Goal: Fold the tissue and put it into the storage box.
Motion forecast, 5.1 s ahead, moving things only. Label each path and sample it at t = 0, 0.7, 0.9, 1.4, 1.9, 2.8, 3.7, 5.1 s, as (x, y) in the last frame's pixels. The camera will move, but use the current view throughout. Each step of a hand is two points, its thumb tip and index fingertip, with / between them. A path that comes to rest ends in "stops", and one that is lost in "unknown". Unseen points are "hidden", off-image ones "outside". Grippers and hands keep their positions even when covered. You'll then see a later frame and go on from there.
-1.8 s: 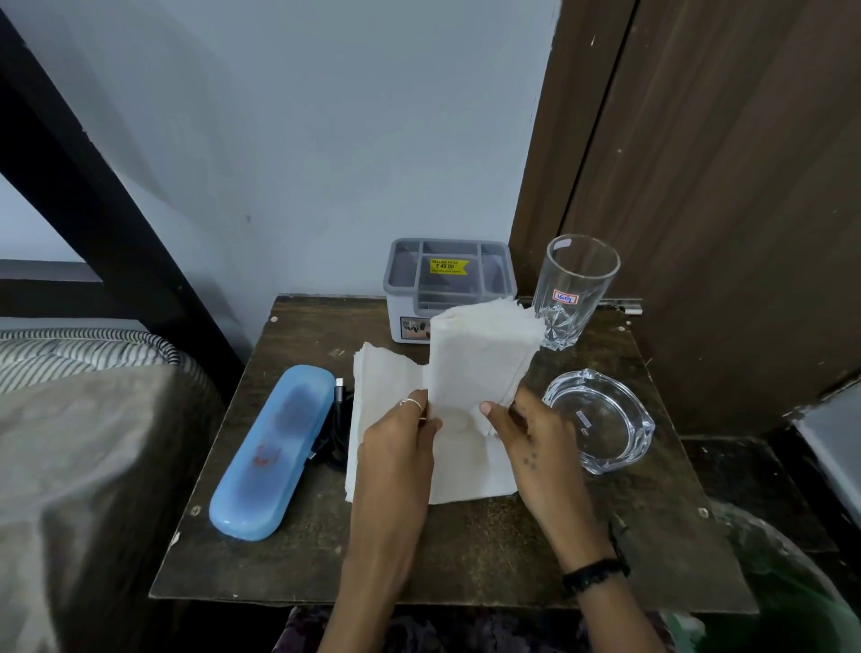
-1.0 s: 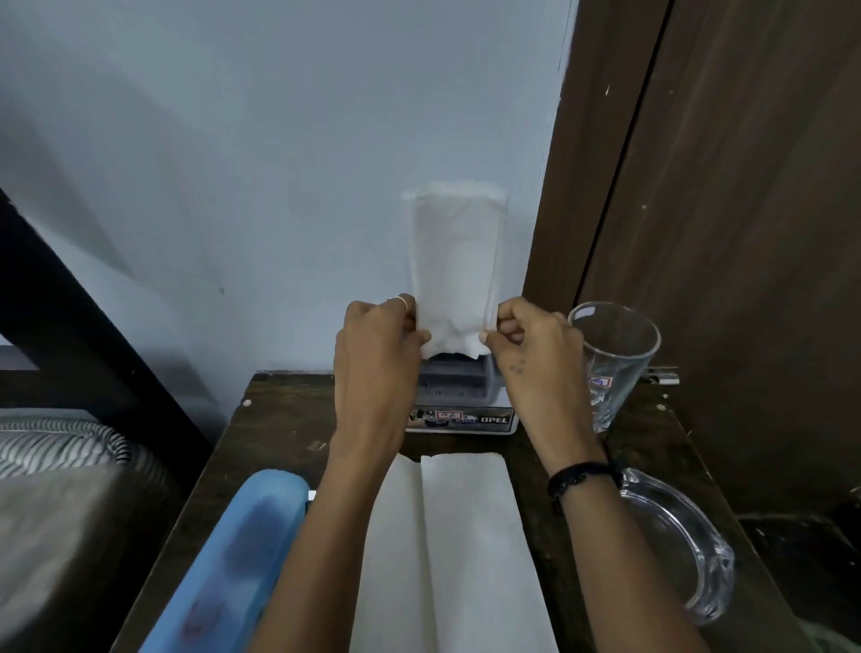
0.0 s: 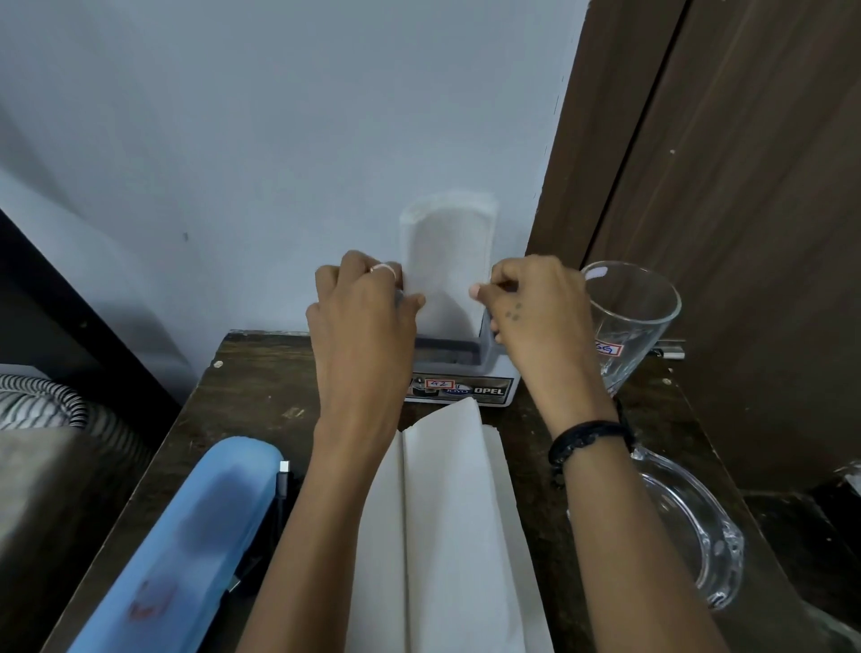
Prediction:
white paper tissue: (448, 267) (454, 232) stops
white paper tissue: (433, 539) (433, 539) (458, 512) (457, 513) (455, 495) (484, 311) (465, 290) (451, 305)
left hand: (414, 283)/(402, 283) (382, 320)/(384, 293) (348, 465)/(325, 410) (410, 617)/(396, 595) (395, 511)/(389, 497) (421, 346)/(418, 338) (396, 336)/(399, 330) (404, 310)/(399, 301)
right hand: (471, 278)/(486, 305) (511, 281)/(508, 256) (490, 461)/(489, 441) (515, 524)/(532, 442) (455, 535)/(479, 465) (490, 368)/(484, 328) (486, 351)/(478, 348) (462, 314)/(479, 331)

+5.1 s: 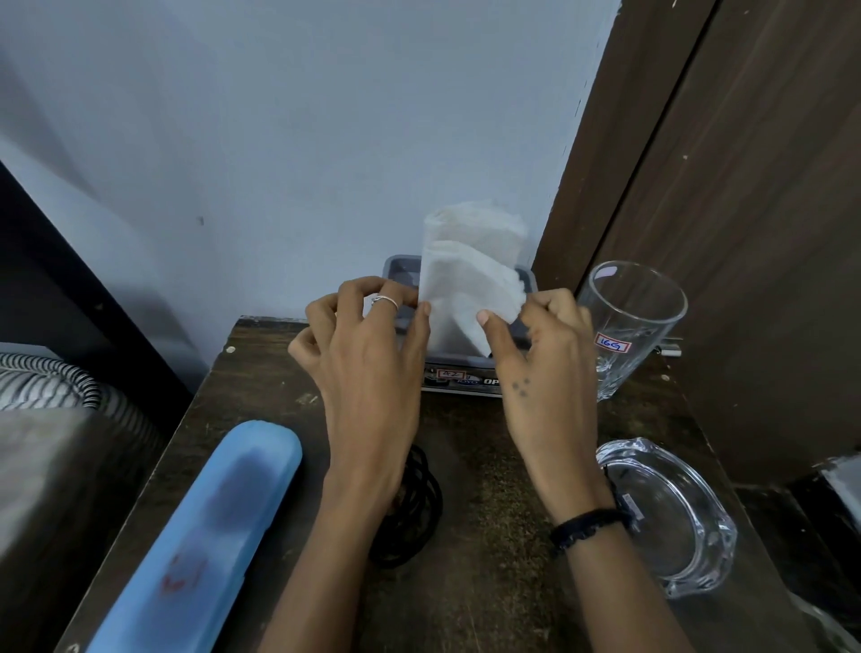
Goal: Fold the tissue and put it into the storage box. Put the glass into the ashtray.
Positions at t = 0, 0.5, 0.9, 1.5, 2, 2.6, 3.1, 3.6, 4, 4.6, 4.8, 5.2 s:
clear drinking glass: (626, 327) (626, 327) (626, 327) (634, 336) (730, 377) (762, 475) (724, 484) (724, 490) (719, 485) (666, 434) (649, 390) (631, 354)
clear glass ashtray: (659, 517) (659, 517) (659, 517) (659, 517) (659, 517) (659, 517) (659, 517) (659, 517) (666, 531) (638, 480) (621, 434) (605, 395)
left hand: (422, 302)/(417, 294) (460, 312)/(458, 298) (603, 353)/(570, 295) (599, 327)/(602, 290) (683, 369)/(658, 289) (744, 477)/(703, 373) (607, 444)/(633, 417) (608, 466)/(593, 480) (599, 483)/(608, 456) (608, 509)/(596, 424) (590, 456)/(570, 392) (584, 422)/(560, 377)
right hand: (478, 308)/(492, 324) (515, 285)/(542, 248) (685, 332)/(708, 303) (583, 356)/(634, 303) (667, 423)/(721, 326) (687, 516)/(730, 411) (670, 534)/(718, 424) (663, 542)/(724, 431) (660, 570)/(731, 427) (640, 546)/(676, 443) (621, 493)/(665, 407) (614, 440)/(663, 377)

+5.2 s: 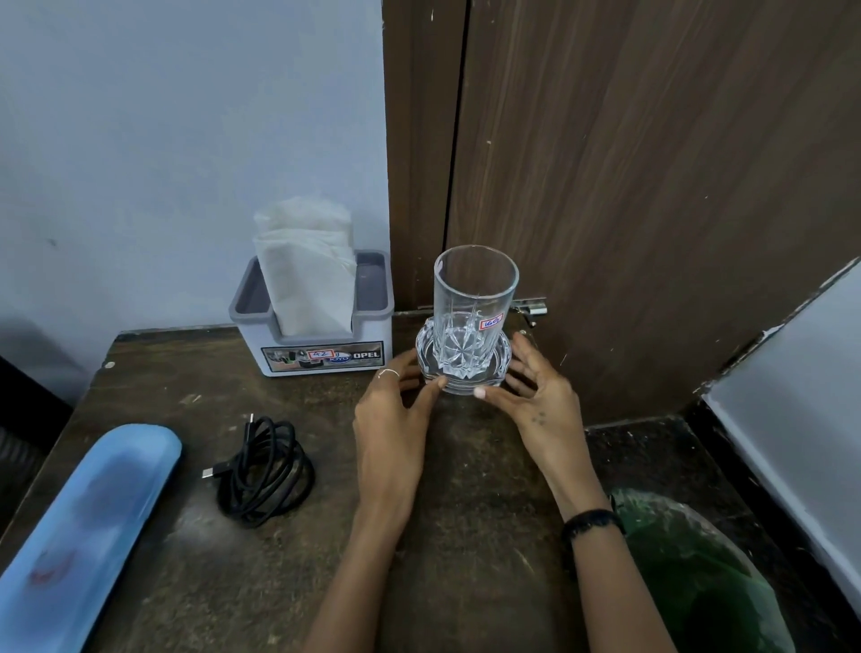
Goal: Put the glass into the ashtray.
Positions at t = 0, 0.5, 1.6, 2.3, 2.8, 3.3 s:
clear drinking glass: (471, 314) (460, 290) stops
clear glass ashtray: (463, 353) (453, 333) stops
coiled black cable: (264, 470) (264, 470) (220, 421) (205, 352) stops
blue plastic case: (74, 545) (74, 545) (74, 545) (74, 545) (71, 521) (94, 380)
left hand: (440, 377)/(420, 343) (444, 381)/(412, 328) (227, 463)/(231, 430) (237, 402)/(186, 359) outside (55, 515)/(30, 479)
right hand: (472, 390)/(513, 331) (467, 359)/(496, 318) (246, 468)/(219, 436) (214, 412)/(196, 364) (73, 638)/(32, 542) (81, 454)/(71, 381)

